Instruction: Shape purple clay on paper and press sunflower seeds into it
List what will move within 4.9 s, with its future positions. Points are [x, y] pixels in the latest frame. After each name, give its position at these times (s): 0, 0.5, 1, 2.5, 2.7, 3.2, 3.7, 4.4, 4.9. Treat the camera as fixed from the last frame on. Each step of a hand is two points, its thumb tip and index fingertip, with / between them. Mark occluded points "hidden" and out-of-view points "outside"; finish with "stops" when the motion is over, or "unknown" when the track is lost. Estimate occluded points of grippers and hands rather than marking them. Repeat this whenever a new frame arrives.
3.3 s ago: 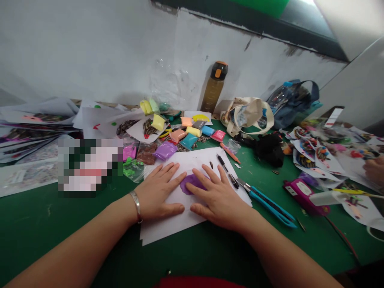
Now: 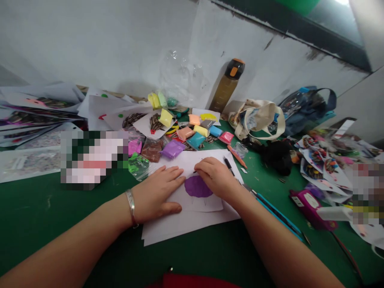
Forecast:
small black pen cap: [196, 171] [202, 166] [199, 172] [192, 175] [190, 177] [193, 173] [196, 169] [206, 175] [208, 175]
left hand: [180, 207]/[187, 180] [180, 207]/[187, 180] [180, 207]/[187, 180] [180, 207]/[187, 178] [180, 206]/[187, 175] [181, 206]/[188, 170] [180, 206]/[187, 177] stops
right hand: [198, 169]/[194, 173] [204, 167]/[199, 167] [201, 170]/[197, 173] [193, 173]/[190, 177] [192, 174]/[188, 179] [190, 175]/[187, 182] [199, 167]/[194, 171] [209, 174]/[205, 176] [211, 174]/[207, 177]

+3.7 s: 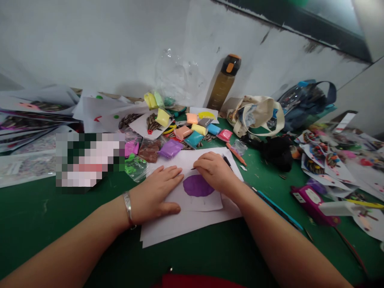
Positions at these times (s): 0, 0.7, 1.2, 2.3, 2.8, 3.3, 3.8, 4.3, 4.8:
small black pen cap: [194, 169] [204, 174] [206, 174] [214, 180] [218, 183] [218, 185] [217, 186] [215, 189] [216, 190]
right hand: [197, 167]/[193, 171] [208, 173]/[204, 175] [210, 173]/[206, 176] [218, 181]/[214, 183] [221, 186]/[216, 188] [220, 188]/[216, 189] [221, 189]/[217, 191] [220, 187]/[213, 190] [219, 185]/[213, 189]

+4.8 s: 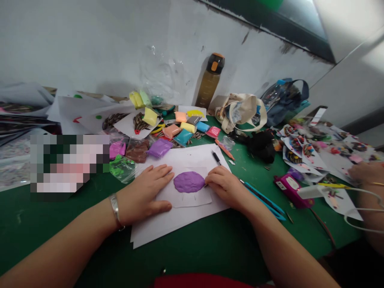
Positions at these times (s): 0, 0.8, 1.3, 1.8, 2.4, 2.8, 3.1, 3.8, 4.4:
small black pen cap: [205, 186] [201, 188] [197, 192] [193, 192] [188, 195] [184, 192] [181, 192] hidden hidden
right hand: [208, 180]/[203, 184] [205, 186]/[199, 188] [202, 189]/[198, 192] [200, 191]/[195, 193] [195, 193]/[189, 196] [191, 193]/[186, 195] [187, 193]/[183, 197] [183, 193]/[180, 197] [180, 191]/[177, 193]

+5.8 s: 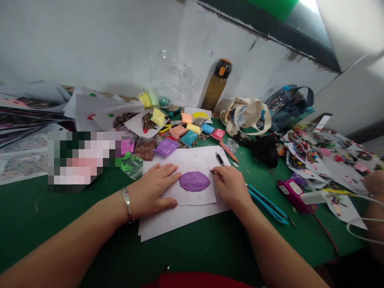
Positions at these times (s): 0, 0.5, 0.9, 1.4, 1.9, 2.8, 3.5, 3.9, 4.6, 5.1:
right hand: [216, 174]/[212, 172] [193, 190]/[186, 191] [193, 193]/[186, 192] [194, 194]/[188, 194] [219, 170]/[215, 170] [198, 186]/[196, 174] [179, 199]/[179, 178] [181, 205]/[177, 182] [183, 203]/[182, 178] [184, 196]/[184, 174]

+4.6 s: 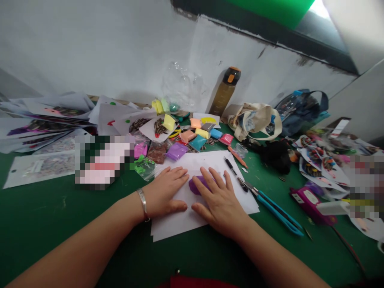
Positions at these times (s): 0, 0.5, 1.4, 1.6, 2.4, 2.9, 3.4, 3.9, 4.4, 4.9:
right hand: [194, 205]/[192, 181] [194, 199]/[194, 177] [206, 197]/[208, 175] [210, 198]/[210, 175] unknown

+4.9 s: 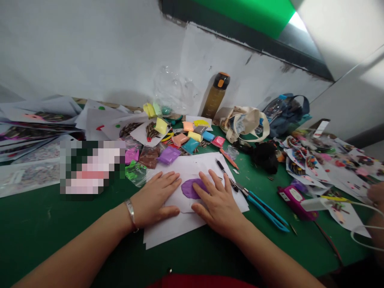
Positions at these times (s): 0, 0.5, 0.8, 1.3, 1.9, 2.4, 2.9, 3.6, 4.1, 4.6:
flat purple clay oval: [194, 188] [195, 188] [194, 188] [195, 189] [196, 190] [196, 190] [204, 181] [194, 189] [195, 196] hidden
small white paper card: [193, 196] [193, 196] [193, 196] [193, 196] [193, 196] [193, 196] [200, 187] [190, 193] [188, 202] [188, 202]
bag of magenta clay: [132, 155] [132, 155] [132, 155] [132, 155] [132, 155] [132, 155] [134, 153] [130, 144] [192, 184] [191, 184]
left hand: [179, 210]/[182, 181] [177, 209]/[182, 181] [178, 210]/[183, 182] [177, 211]/[182, 182] [179, 212]/[182, 183] [176, 199]/[182, 184] [138, 156]/[132, 157] [126, 145]/[127, 133] [188, 181]/[187, 170] [191, 185]/[191, 185]
right hand: [194, 206]/[193, 186] [189, 197]/[190, 179] [189, 201]/[189, 182] [187, 217]/[182, 192] [203, 189]/[200, 175] [201, 189]/[198, 178] [209, 186]/[203, 176] [214, 187]/[210, 174] [190, 178]/[186, 174] [188, 186]/[185, 187]

